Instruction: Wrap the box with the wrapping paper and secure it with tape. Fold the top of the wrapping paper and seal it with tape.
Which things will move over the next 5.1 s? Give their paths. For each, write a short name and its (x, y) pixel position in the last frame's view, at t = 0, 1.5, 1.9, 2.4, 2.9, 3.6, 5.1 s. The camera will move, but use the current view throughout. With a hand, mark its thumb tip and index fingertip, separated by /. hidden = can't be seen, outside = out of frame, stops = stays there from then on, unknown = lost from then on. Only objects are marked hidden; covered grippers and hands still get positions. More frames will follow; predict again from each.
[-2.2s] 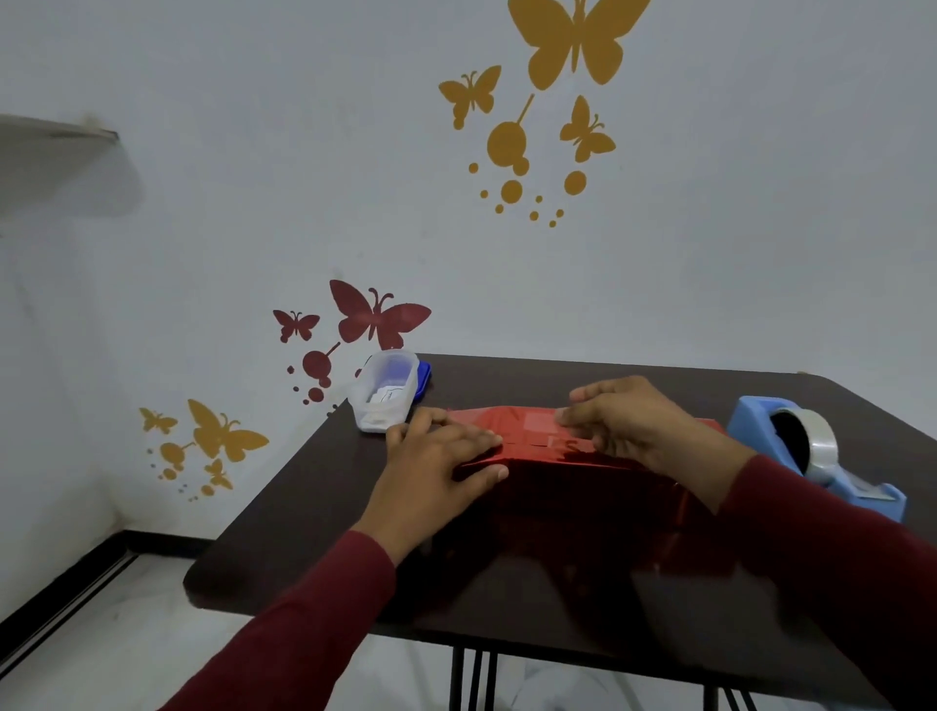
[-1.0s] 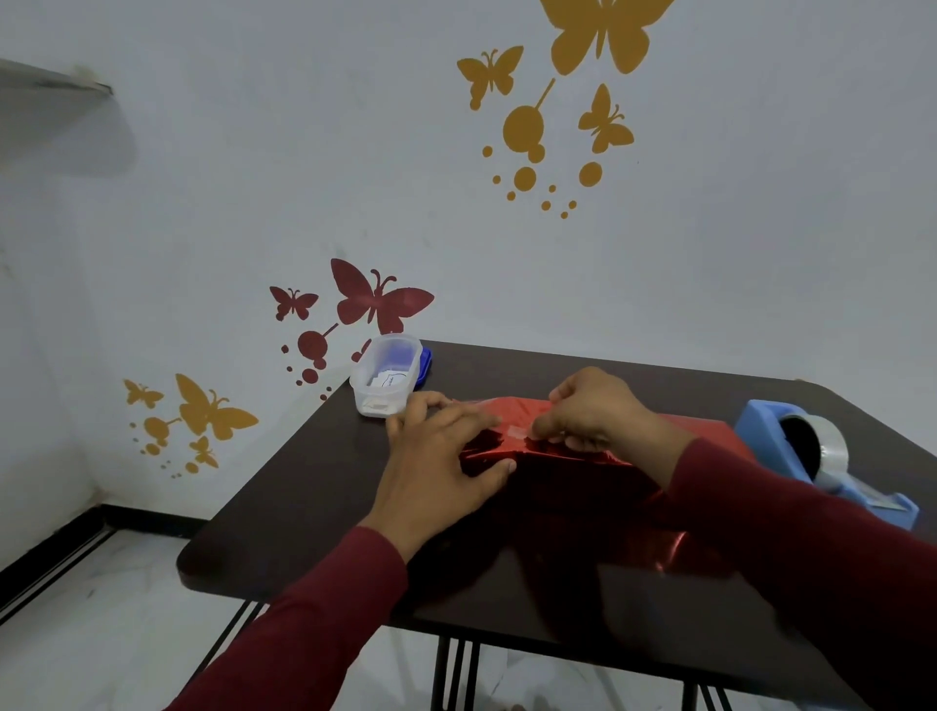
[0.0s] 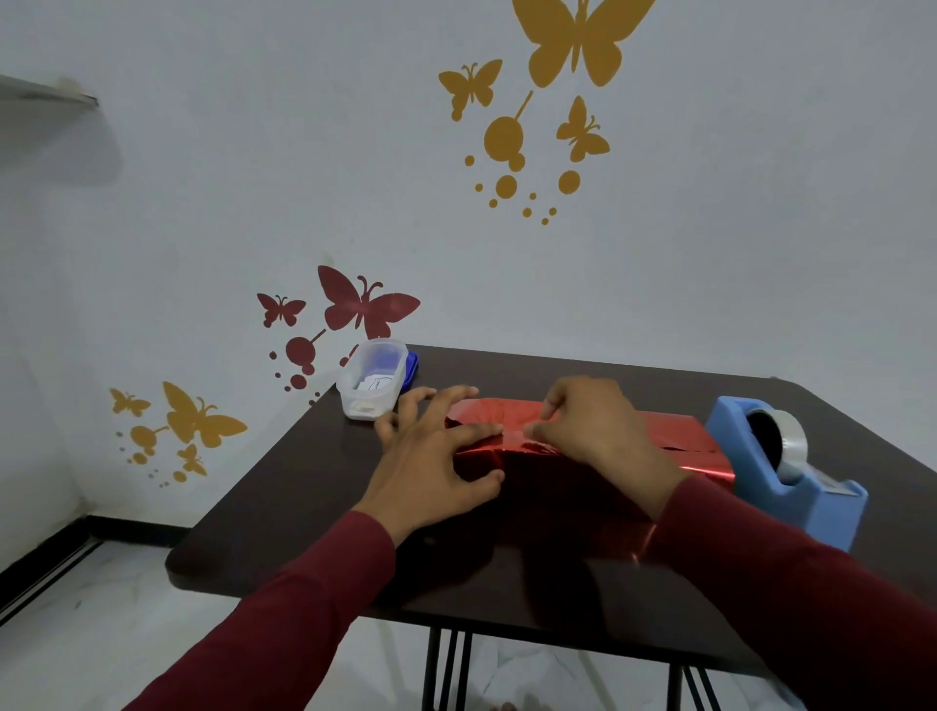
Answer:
box wrapped in shiny red paper: (578, 463) (590, 367) (574, 377) (601, 371) stops
left hand: (502, 475)/(500, 425) (502, 278)/(532, 340) (497, 293)/(524, 344) (704, 394)/(711, 368) (847, 532)/(826, 415) (824, 554)/(814, 420) (770, 556)/(831, 441)
right hand: (530, 430)/(546, 420) (685, 306)/(636, 330) (659, 313)/(615, 333) (748, 392)/(734, 389) (824, 464)/(827, 487) (822, 459)/(807, 468) (843, 558)/(843, 561)

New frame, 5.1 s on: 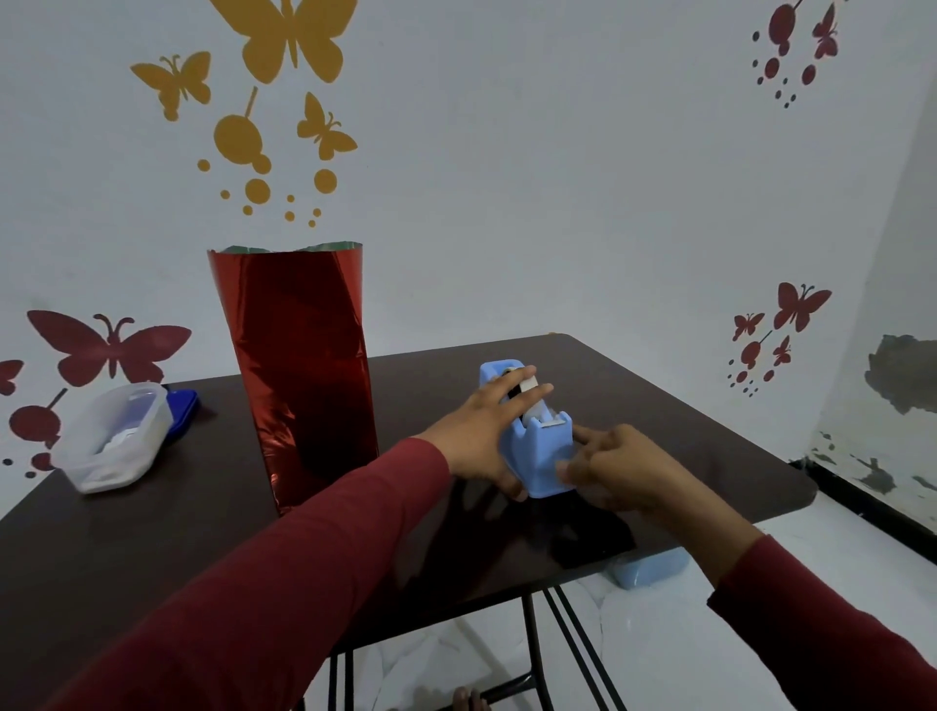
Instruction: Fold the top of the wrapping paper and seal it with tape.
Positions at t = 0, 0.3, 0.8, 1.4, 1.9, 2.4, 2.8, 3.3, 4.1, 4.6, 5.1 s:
box wrapped in shiny red paper: (303, 374) (303, 374) (303, 374) (303, 374) (303, 374) (294, 388) (301, 395) (307, 402) (297, 409) (308, 411) (312, 405)
piece of clear tape: hidden (573, 424) (525, 406) (428, 354) (355, 283) (304, 226) (290, 246) (241, 210) (219, 238) (271, 279) (292, 297)
left hand: (520, 491)/(548, 381) (552, 417)/(559, 379) (521, 400)/(526, 374) (402, 304)/(399, 281) (167, 249)/(180, 246) (258, 287)/(275, 291) (280, 306)/(289, 300) (294, 306)/(294, 307) (314, 341)/(295, 308) (307, 343)/(291, 312) (306, 345)/(293, 304)
right hand: (559, 476)/(565, 477) (606, 399)/(564, 450) (564, 390)/(511, 427) (412, 324)/(415, 283) (348, 279)/(359, 249) (295, 219)/(316, 182) (278, 241)/(297, 206) (240, 226)/(257, 198) (228, 259)/(233, 212) (274, 263)/(249, 220) (304, 300)/(291, 247)

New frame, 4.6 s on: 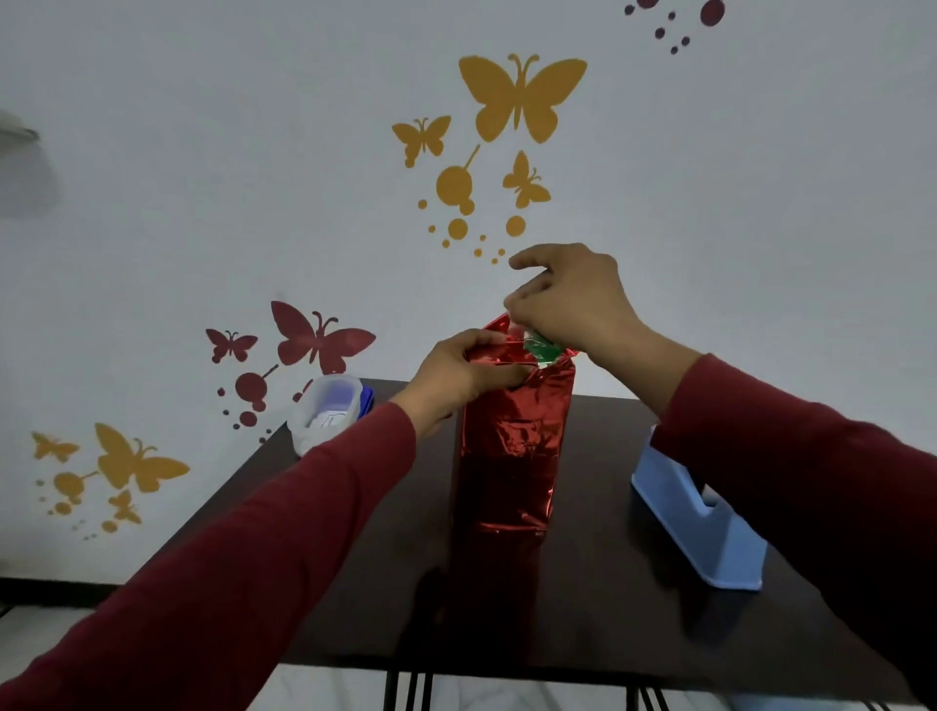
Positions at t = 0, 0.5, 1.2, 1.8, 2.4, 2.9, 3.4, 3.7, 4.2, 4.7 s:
piece of clear tape: (514, 317) (523, 334) (531, 348) (532, 349) hidden hidden hidden hidden hidden hidden
left hand: (524, 375)/(508, 344) (523, 377)/(511, 337) (528, 378)/(513, 337) (527, 380)/(510, 340) (522, 381)/(512, 342) (521, 383)/(513, 343) (521, 375)/(514, 331) (515, 302)/(517, 287) (761, 496)/(763, 449) (745, 553)/(719, 444)
right hand: (524, 304)/(506, 264) (536, 338)/(530, 291) (536, 351)/(539, 294) (538, 355)/(560, 279) (527, 357)/(547, 313) (535, 353)/(547, 324) (543, 327)/(541, 325) (593, 335)/(585, 328) (756, 447)/(760, 455) (724, 499)/(720, 506)

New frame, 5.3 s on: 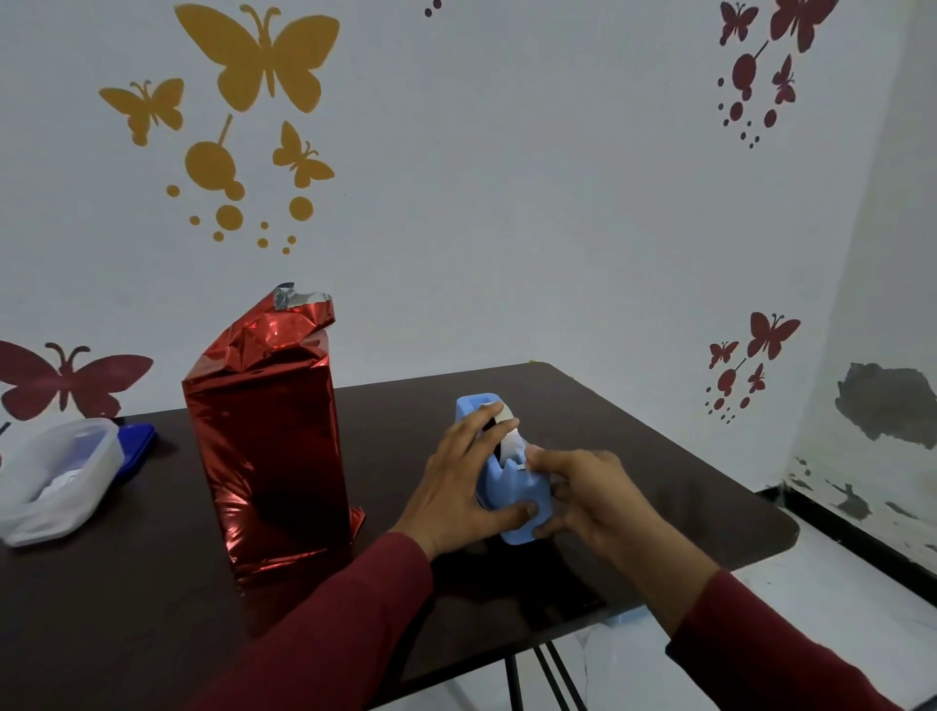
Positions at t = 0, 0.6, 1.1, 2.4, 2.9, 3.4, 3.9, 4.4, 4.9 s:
box wrapped in shiny red paper: (272, 444) (272, 444) (272, 444) (276, 453) (283, 448) (292, 444) (281, 448) (294, 450) (298, 444)
piece of clear tape: hidden hidden (559, 456) (364, 326) hidden hidden hidden hidden hidden
left hand: (534, 501)/(514, 415) (535, 509)/(517, 422) (510, 451)/(511, 414) (284, 370)/(291, 298) (289, 257)/(299, 240) (304, 261)/(316, 249) (267, 266)/(267, 260) (261, 390)/(281, 349) (230, 381)/(237, 377)
right hand: (521, 461)/(522, 472) (531, 472)/(520, 484) (565, 441)/(545, 477) (356, 318)/(404, 262) (325, 344)/(367, 309) (325, 357)/(365, 320) (300, 347)/(353, 317) (281, 359)/(317, 330) (254, 355)/(322, 320)

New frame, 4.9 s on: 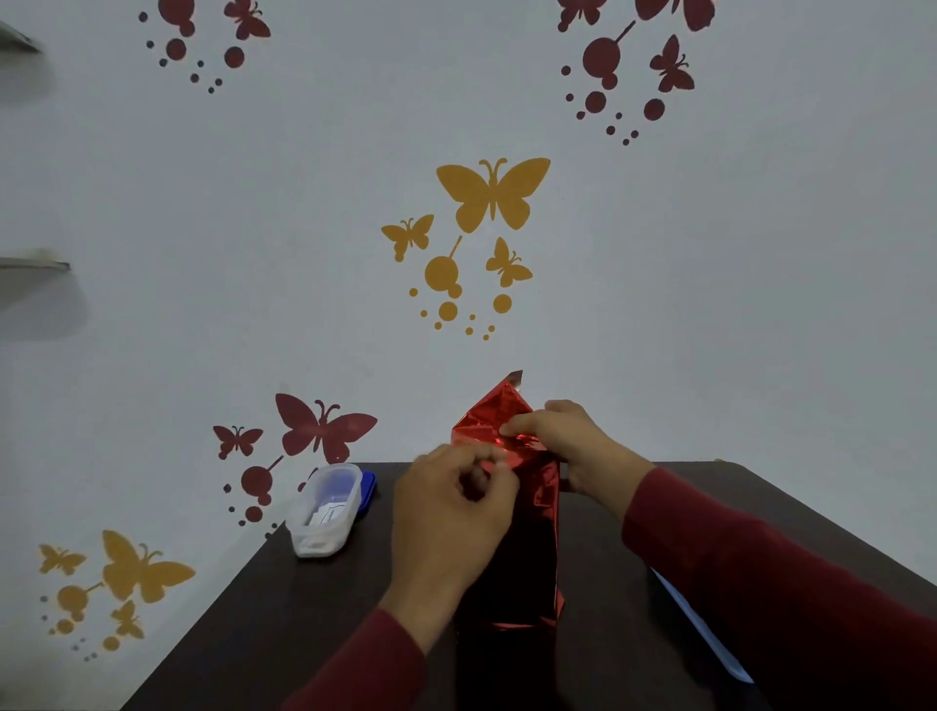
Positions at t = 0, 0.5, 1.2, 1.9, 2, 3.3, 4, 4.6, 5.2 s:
box wrapped in shiny red paper: (520, 516) (505, 519) (506, 522) (507, 525) (508, 525) (497, 538) (522, 553) (531, 537) (537, 539)
piece of clear tape: hidden hidden (516, 387) (491, 427) (493, 430) (492, 430) hidden hidden hidden
left hand: (505, 459)/(520, 458) (519, 437)/(507, 422) (510, 448)/(506, 429) (514, 446)/(506, 428) (514, 445)/(506, 424) (476, 428)/(447, 436) (414, 378)/(418, 386) (521, 397)/(526, 369) (526, 430)/(523, 403)
right hand: (497, 433)/(539, 406) (500, 424)/(552, 398) (510, 421)/(494, 387) (492, 435)/(476, 388) (497, 437)/(478, 373) (496, 430)/(503, 429) (488, 454)/(487, 449) (560, 460)/(568, 481) (559, 467)/(549, 462)

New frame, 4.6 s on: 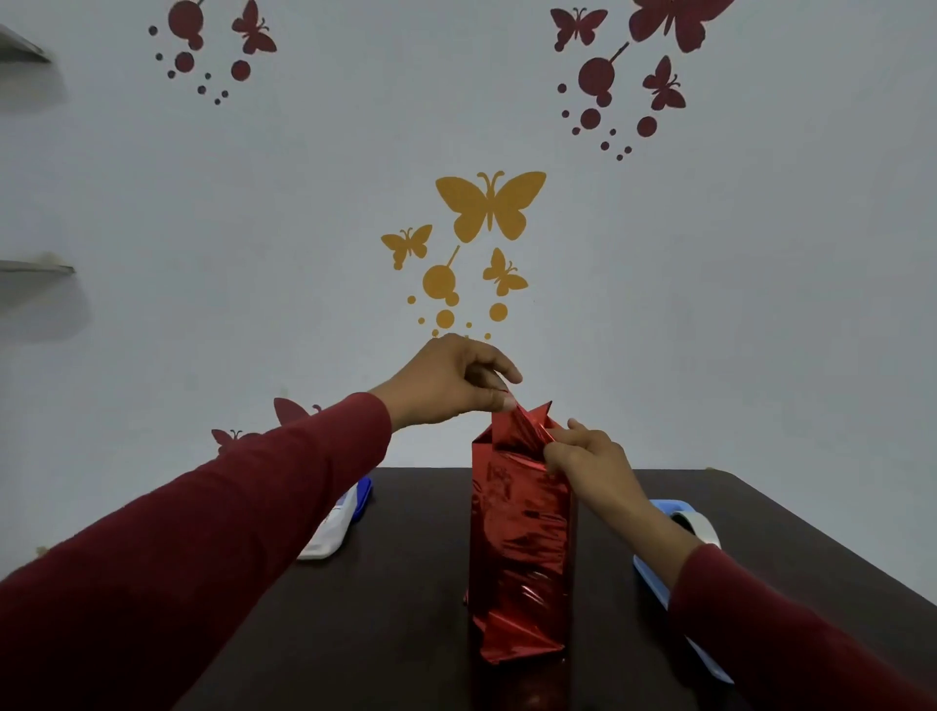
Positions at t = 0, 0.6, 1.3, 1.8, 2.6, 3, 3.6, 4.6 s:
left hand: (513, 403)/(517, 376) (517, 435)/(514, 409) (538, 438)/(535, 418) (529, 432)/(512, 429) (490, 411)/(503, 400) (508, 421)/(515, 422) (523, 409)/(526, 403) (530, 409)/(530, 393)
right hand: (550, 464)/(556, 484) (548, 471)/(539, 466) (545, 470)/(536, 467) (551, 469)/(549, 470) (536, 449)/(533, 461) stops

